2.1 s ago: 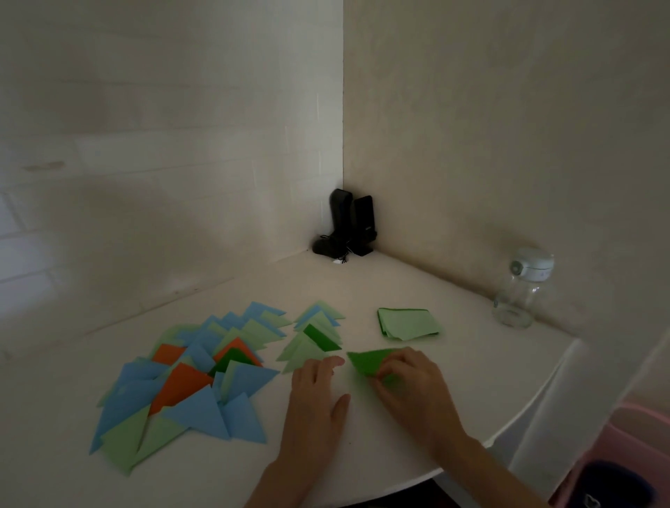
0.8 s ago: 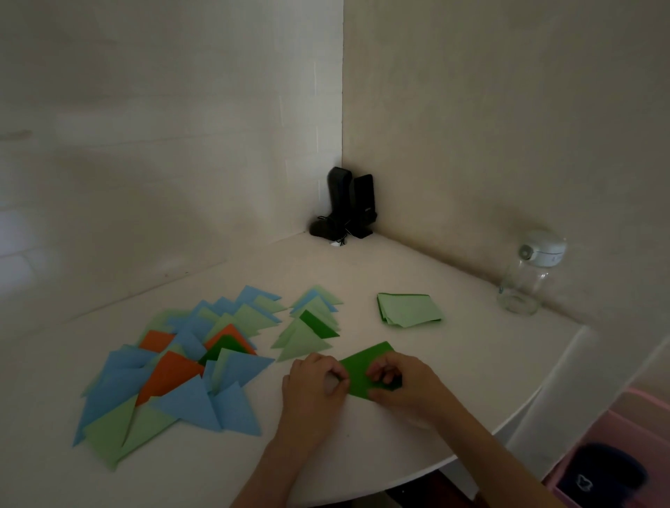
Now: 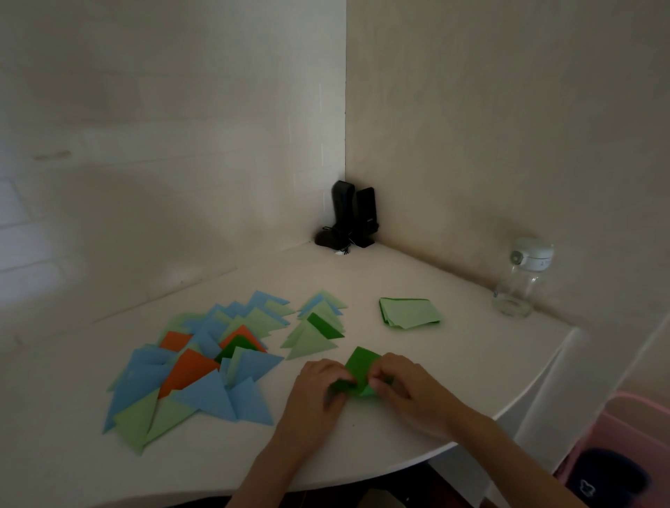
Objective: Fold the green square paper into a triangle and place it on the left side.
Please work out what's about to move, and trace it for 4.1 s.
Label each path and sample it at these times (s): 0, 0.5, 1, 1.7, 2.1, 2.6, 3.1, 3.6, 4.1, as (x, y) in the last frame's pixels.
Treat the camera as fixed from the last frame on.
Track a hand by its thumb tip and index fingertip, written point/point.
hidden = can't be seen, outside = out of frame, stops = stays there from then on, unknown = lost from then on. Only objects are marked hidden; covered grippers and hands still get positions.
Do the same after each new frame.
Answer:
dark green paper: (360, 373) (361, 371) (357, 368) (361, 372) (362, 375) (358, 385) (349, 384) stops
left hand: (347, 390)/(355, 381) (353, 385)/(349, 386) (357, 379)/(343, 380) (337, 380)/(351, 378) (329, 379)/(351, 386) (363, 402)/(358, 396) (338, 393)/(328, 399) (343, 390)/(325, 401) (320, 396)/(313, 392)
right hand: (369, 379)/(371, 382) (369, 393)/(374, 393) (366, 384)/(376, 389) (377, 380)/(371, 356) (396, 371)/(364, 347) (362, 392)/(359, 383) (363, 389)/(366, 387) (350, 384)/(371, 385) (370, 387)/(378, 382)

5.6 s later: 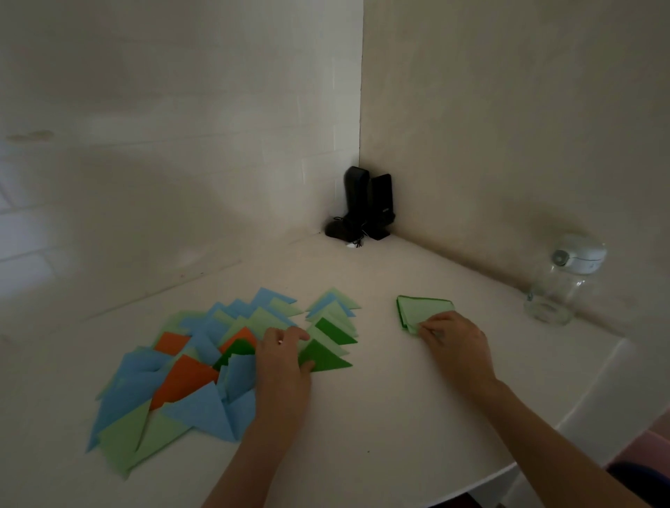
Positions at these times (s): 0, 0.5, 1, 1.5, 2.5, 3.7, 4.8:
light green paper: (425, 311) (428, 320) (391, 380) (392, 378) (388, 380) (379, 391) (383, 392)
left hand: (307, 364)/(307, 339) (347, 383)/(353, 365) (378, 414)/(376, 403) (381, 410)/(373, 408) (361, 411)/(376, 389) (378, 406)/(354, 410) (365, 415)/(382, 417)
right hand: (420, 326)/(419, 326) (421, 341)/(422, 340) (392, 412)/(397, 416) (386, 409)/(398, 413) (381, 401)/(388, 399) (391, 413)/(403, 417) (399, 416)/(393, 403)

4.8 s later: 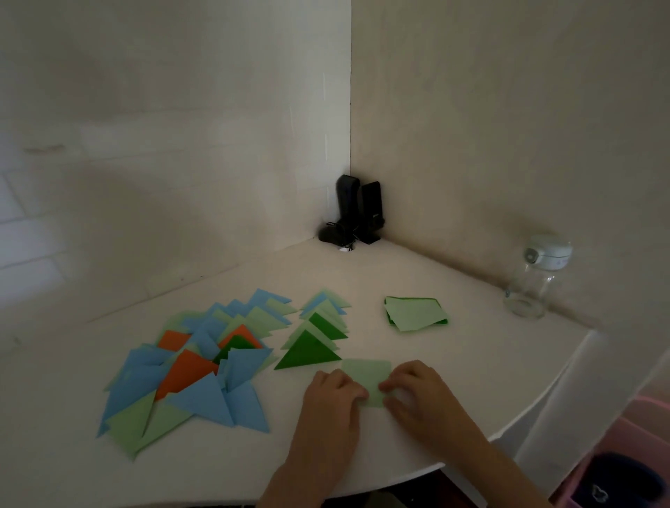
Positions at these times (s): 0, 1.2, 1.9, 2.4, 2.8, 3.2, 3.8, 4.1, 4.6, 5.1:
light green paper: (370, 379) (353, 381) (351, 381) (357, 385) (362, 385) (332, 366) (305, 350) (303, 358) stops
light green paper: (416, 313) (416, 313) (416, 313) (416, 313) (416, 313) (416, 313) (416, 313) (406, 308) (377, 362) (378, 362)
left hand: (353, 399)/(368, 401) (343, 394)/(332, 403) (343, 398)/(329, 403) (327, 404)/(337, 385) (354, 382)/(343, 355) (317, 359)/(313, 350) (299, 365)/(296, 349) (298, 361)/(300, 359) (344, 391)/(348, 381) (370, 386)/(371, 378)
right hand: (384, 400)/(380, 391) (370, 379)/(373, 375) (363, 373)/(379, 373) (380, 376)/(381, 375) (381, 369)/(381, 368) (402, 347)/(406, 334) (400, 326)/(405, 320) (403, 320)/(405, 321) (386, 368)/(385, 372) (377, 382)/(381, 386)

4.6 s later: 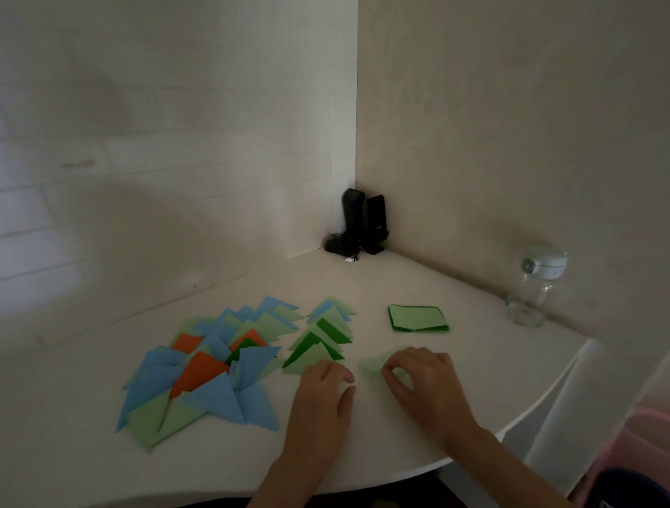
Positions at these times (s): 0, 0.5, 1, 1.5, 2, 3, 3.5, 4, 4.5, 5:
light green paper: (381, 363) (381, 364) (383, 360) (383, 363) (380, 374) (376, 370) (378, 371) (382, 388) (370, 394) (353, 385)
left hand: (349, 392)/(353, 382) (374, 387)/(375, 380) (377, 378)/(374, 377) (363, 376)/(369, 375) (361, 392)/(372, 378) (380, 385)/(371, 372) (364, 387)/(361, 372) (361, 382)/(369, 387) (361, 405)/(363, 400) (351, 403)/(334, 410)
right hand: (389, 371)/(389, 374) (381, 384)/(385, 388) (380, 381)/(385, 376) (384, 379)/(391, 379) (385, 380)/(388, 385) (382, 389)/(393, 394) (387, 394)/(390, 375) (401, 388)/(388, 376) (379, 400)/(380, 397) (368, 392)/(387, 399)

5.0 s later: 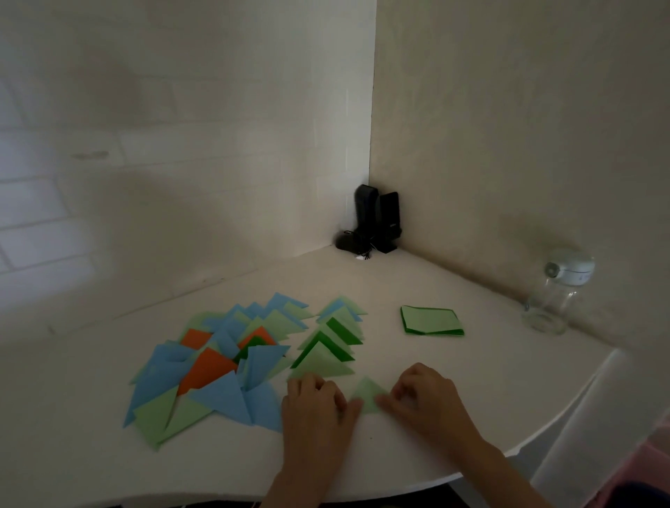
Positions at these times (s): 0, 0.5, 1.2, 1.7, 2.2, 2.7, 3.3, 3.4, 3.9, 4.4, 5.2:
light green paper: (367, 395) (367, 392) (384, 413) (375, 400) (317, 354) (329, 351) (331, 358) stops
light green paper: (431, 319) (431, 319) (431, 319) (431, 319) (431, 319) (431, 319) (418, 315) (417, 316) (426, 321) (404, 382) (402, 380)
left hand: (361, 407)/(343, 414) (357, 401)/(342, 404) (368, 393)/(350, 366) (358, 381)/(357, 376) (312, 356)/(306, 358) (310, 367)/(320, 362) (321, 372)/(328, 366) (324, 374)/(333, 367) (351, 386)/(364, 375) (395, 409)/(393, 381) (391, 399)/(387, 394)
right hand: (379, 398)/(399, 405) (387, 402)/(399, 396) (391, 401)/(394, 400) (381, 390)/(387, 394) (341, 359)/(351, 364) (405, 333)/(410, 321) (419, 323)/(416, 326) (419, 325)/(417, 327) (426, 336)/(433, 336) (405, 401)/(411, 403) (396, 400)/(413, 390)

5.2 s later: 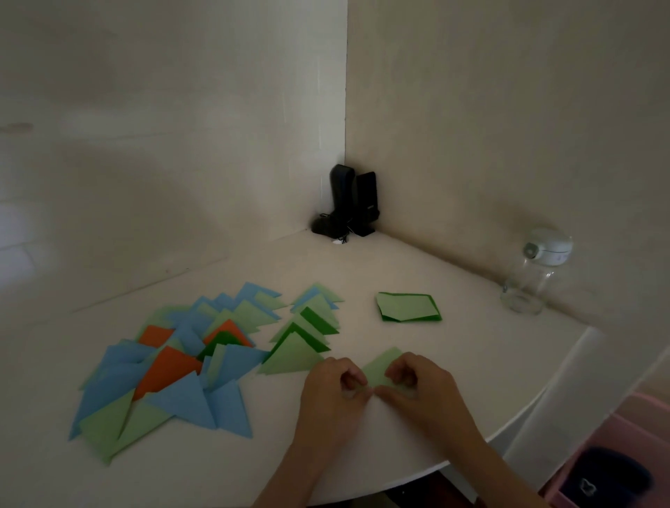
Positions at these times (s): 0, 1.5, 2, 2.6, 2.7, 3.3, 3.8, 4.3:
light green paper: (380, 370) (380, 377) (377, 369) (385, 378) (384, 379) (375, 384) (359, 385) (359, 387)
left hand: (369, 391)/(364, 386) (368, 385)/(371, 387) (379, 375)/(368, 359) (363, 373)/(372, 379) (355, 372)/(370, 380) (370, 403)/(369, 402) (358, 387)/(344, 398) (356, 389)/(344, 388)
right hand: (373, 391)/(391, 381) (384, 403)/(390, 393) (381, 384)/(394, 392) (399, 391)/(388, 352) (407, 389)/(389, 353) (382, 390)/(381, 384) (367, 384)/(389, 392) (373, 389)/(392, 380)

